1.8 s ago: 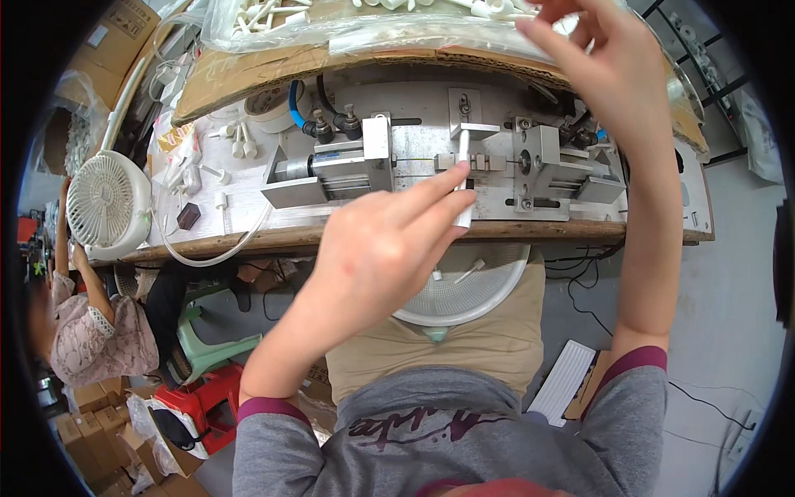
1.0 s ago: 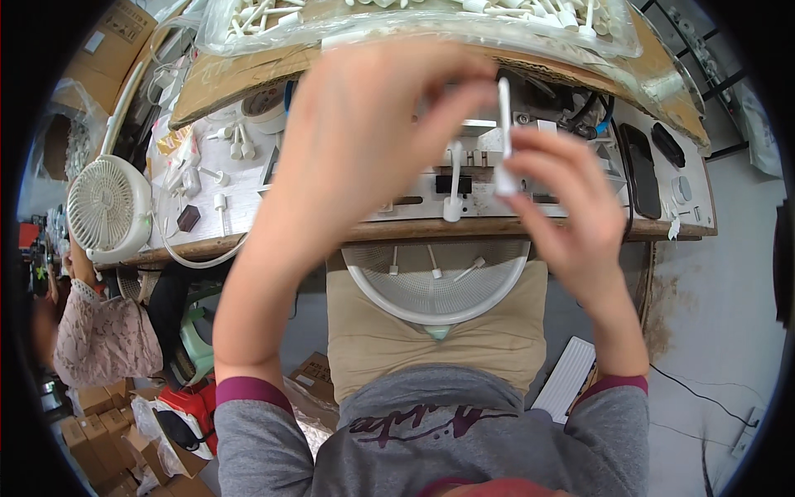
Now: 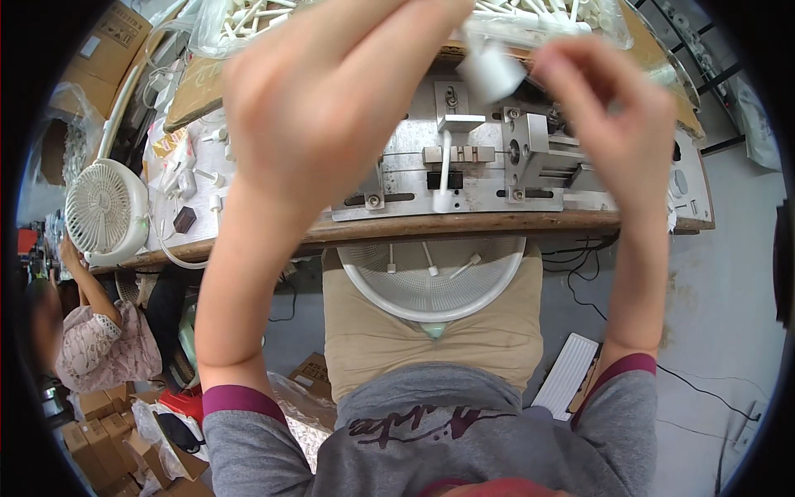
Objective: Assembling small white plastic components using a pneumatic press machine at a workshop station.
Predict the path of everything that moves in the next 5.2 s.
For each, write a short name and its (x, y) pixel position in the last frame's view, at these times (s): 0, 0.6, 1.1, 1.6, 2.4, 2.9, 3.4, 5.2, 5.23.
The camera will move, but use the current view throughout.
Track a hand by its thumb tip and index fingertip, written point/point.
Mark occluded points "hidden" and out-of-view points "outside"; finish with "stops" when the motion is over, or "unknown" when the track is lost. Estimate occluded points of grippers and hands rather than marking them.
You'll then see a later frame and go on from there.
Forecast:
white plastic stem with cap: (487, 60) (448, 161) (448, 177) hidden hidden hidden hidden hidden hidden
white plastic stem with cap: hidden (502, 34) (505, 145) (445, 164) (446, 173) hidden hidden hidden hidden
white plastic stem with cap: hidden hidden hidden hidden (438, 69) (446, 156) (447, 171) hidden hidden
white plastic stem with cap: hidden hidden hidden hidden hidden (478, 9) (500, 132) hidden hidden
left hand: (448, 13)/outside (447, 223)/(450, 198) (448, 164)/(446, 139) (464, 11)/outside (442, 122)/(455, 71) (444, 216)/(448, 193) (451, 88)/(439, 62) (453, 215)/(455, 190) (454, 216)/(455, 189)
right hand: (539, 66)/(543, 57) (492, 40)/(496, 27) (511, 191)/(515, 157) (462, 217)/(460, 198) (448, 215)/(458, 193) (494, 10)/(497, 5) (506, 182)/(511, 148) (497, 56)/(497, 37) (502, 74)/(502, 49)

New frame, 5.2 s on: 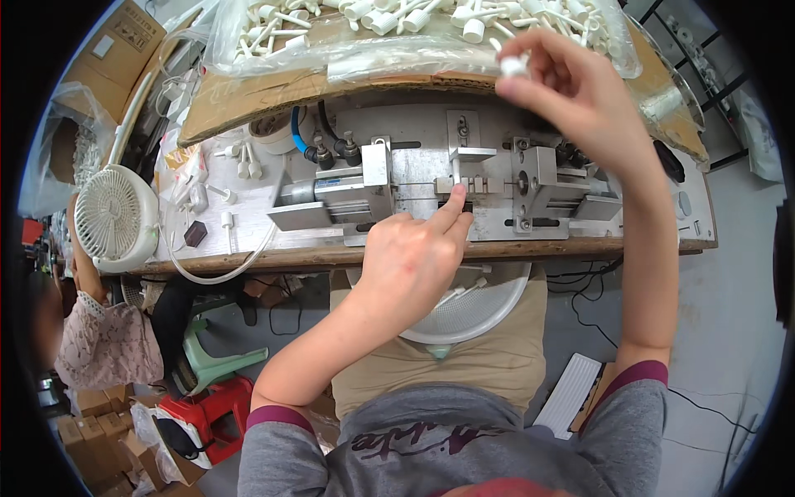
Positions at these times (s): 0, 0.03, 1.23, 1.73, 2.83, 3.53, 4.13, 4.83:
white plastic stem with cap: (508, 61) (510, 75) (461, 198) hidden hidden hidden hidden hidden
white plastic stem with cap: hidden hidden hidden hidden (471, 43) (454, 191) (456, 178) hidden
white plastic stem with cap: hidden hidden hidden hidden hidden hidden (531, 12) (456, 183)
white plastic stem with cap: hidden hidden hidden hidden hidden hidden (580, 3) (560, 150)
left hand: (458, 243)/(461, 219) (459, 244)/(461, 219) (447, 249)/(454, 216) (451, 242)/(454, 222) (494, 68)/(482, 41) (450, 255)/(458, 225) (467, 237)/(472, 192) (450, 247)/(455, 223)
right hand: (502, 91)/(503, 70) (507, 109)/(508, 83) (517, 8)/outside (527, 18)/(525, 11) (472, 246)/(467, 230) (522, 24)/(515, 6) (543, 8)/(533, 12) (578, 160)/(545, 121)

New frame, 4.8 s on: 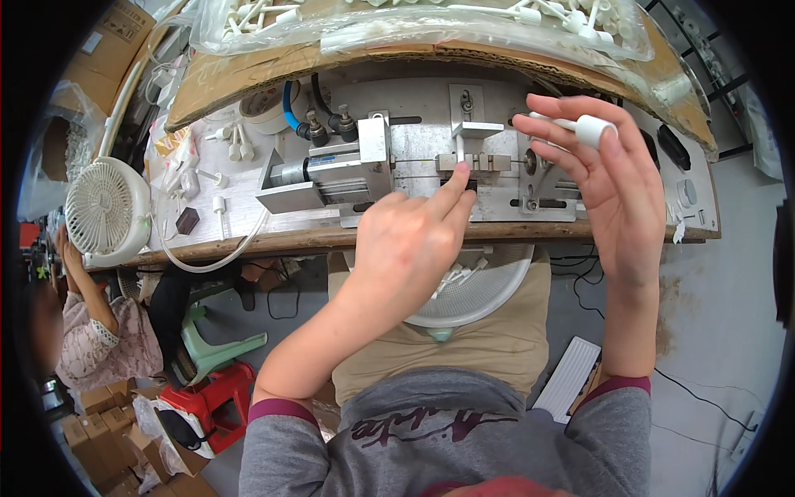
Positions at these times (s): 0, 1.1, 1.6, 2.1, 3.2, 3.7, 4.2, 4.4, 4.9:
white plastic stem with cap: (575, 127) (455, 179) hidden hidden hidden hidden hidden hidden hidden
white plastic stem with cap: hidden (506, 39) (459, 169) (459, 187) hidden hidden hidden hidden hidden
white plastic stem with cap: hidden hidden (530, 10) (522, 123) hidden hidden hidden hidden hidden
white plastic stem with cap: hidden hidden hidden hidden (552, 26) (534, 30) (534, 201) (555, 213) (568, 262)
left hand: (453, 227)/(459, 202) (532, 60)/(523, 32) (452, 232)/(460, 208) (481, 139)/(479, 112) (457, 240)/(462, 216) (464, 224)/(463, 190) (546, 182)/(552, 181) (531, 226)/(544, 209) (550, 276)/(561, 257)
right hand: (596, 138)/(559, 96) (481, 216)/(485, 192) (536, 22)/(544, 11) (519, 174)/(532, 142) (572, 26)/(573, 22) (535, 59)/(531, 33) (539, 233)/(554, 207) (568, 239)/(586, 203) (572, 262)/(579, 248)

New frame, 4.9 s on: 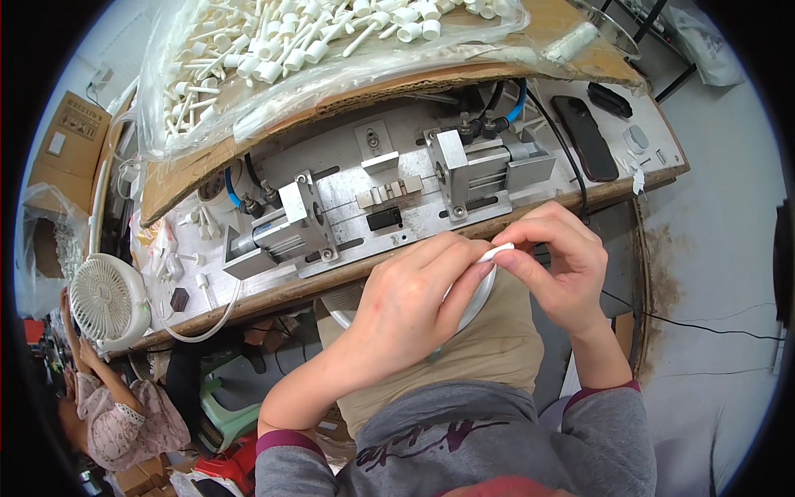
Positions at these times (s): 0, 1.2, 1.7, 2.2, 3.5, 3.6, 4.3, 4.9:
white plastic stem with cap: hidden hidden (300, 56) (368, 201) hidden hidden hidden hidden
white plastic stem with cap: hidden hidden (361, 41) (369, 46) (382, 207) (382, 207) hidden hidden
white plastic stem with cap: hidden hidden hidden hidden hidden hidden (382, 191) (378, 247)
white plastic stem with cap: hidden hidden hidden hidden hidden hidden (367, 50) (389, 224)
left hand: (482, 272)/(487, 251) (302, 82)/(303, 54) (314, 59)/(295, 53) (375, 250)/(379, 211) (301, 78)/(296, 58) (299, 78)/(293, 58) (408, 247)/(393, 229) (309, 67)/(289, 36)
right hand: (497, 253)/(499, 237) (570, 67)/(571, 55) (349, 57)/(358, 25) (370, 30)/(374, 27) (402, 250)/(391, 223) (401, 252)/(388, 222) (357, 61)/(386, 57) (418, 261)/(404, 244)

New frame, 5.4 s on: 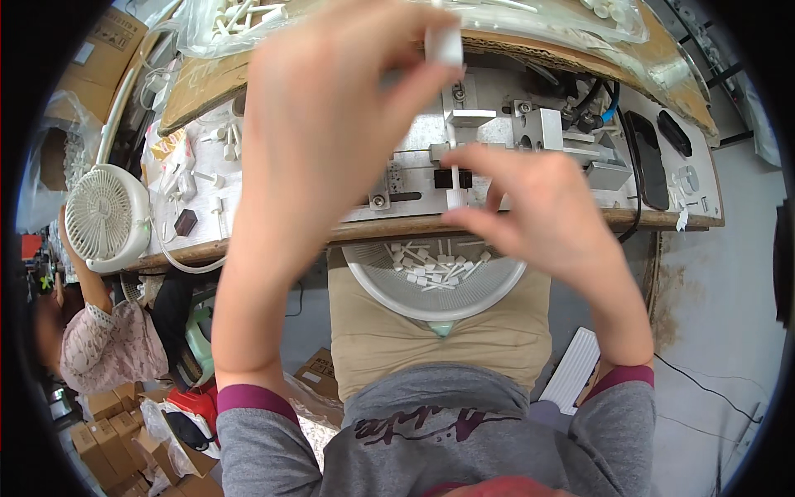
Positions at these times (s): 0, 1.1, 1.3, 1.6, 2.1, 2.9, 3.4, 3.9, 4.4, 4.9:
white plastic stem with cap: (443, 37) (453, 198) hidden hidden hidden hidden hidden hidden hidden hidden
white plastic stem with cap: hidden (470, 180) (457, 163) (455, 173) hidden hidden hidden hidden hidden hidden
white plastic stem with cap: hidden hidden hidden hidden (452, 153) (451, 204) hidden hidden hidden hidden
white plastic stem with cap: hidden hidden hidden hidden hidden (498, 150) (457, 160) (457, 156) hidden hidden
white plastic stem with cap: hidden hidden hidden hidden hidden (496, 96) (578, 159) (490, 184) (457, 151) (456, 174)
white plastic stem with cap: hidden hidden hidden hidden hidden (524, 236) (608, 141) (539, 200) (580, 164) (478, 178)
left hand: (441, 72)/(444, 23) outside outside outside (457, 222)/(460, 194) (497, 211)/(482, 132) (456, 226)/(462, 199) (500, 247)/(514, 202) (455, 216)/(461, 188) (459, 19)/outside
right hand: (464, 211)/(459, 170) (486, 229)/(482, 207) (476, 212)/(476, 198) (472, 208)/(477, 178) outside (492, 177)/(484, 120) (581, 145)/(575, 124) (493, 217)/(514, 178) (592, 168)/(560, 137) (489, 230)/(492, 207)

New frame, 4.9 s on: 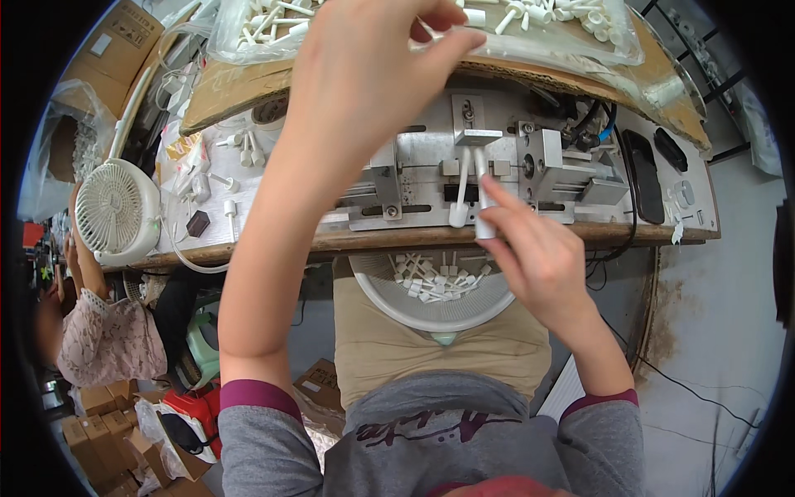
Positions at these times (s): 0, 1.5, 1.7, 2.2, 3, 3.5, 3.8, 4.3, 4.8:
white plastic stem with cap: hidden (583, 36) (490, 119) (463, 190) (467, 187) hidden hidden hidden hidden
white plastic stem with cap: hidden (628, 15) (567, 127) (587, 159) (519, 178) (467, 186) (463, 182) (468, 182) hidden
white plastic stem with cap: hidden hidden hidden hidden hidden hidden hidden (436, 115) (464, 161)
left hand: (470, 50)/(451, 25) (480, 225)/(479, 187) (497, 201)/(497, 155) (464, 240)/(471, 206) (459, 114)/(454, 70) outside outside (430, 171)/(446, 119) (463, 225)/(465, 204)
right hand: (491, 241)/(494, 219) (577, 23)/(571, 14) (513, 128)/(505, 105) (545, 170)/(544, 129) (516, 228)/(524, 201) (471, 231)/(467, 212) (476, 232)/(472, 209) (477, 130)/(485, 105) (474, 30)/(479, 6)

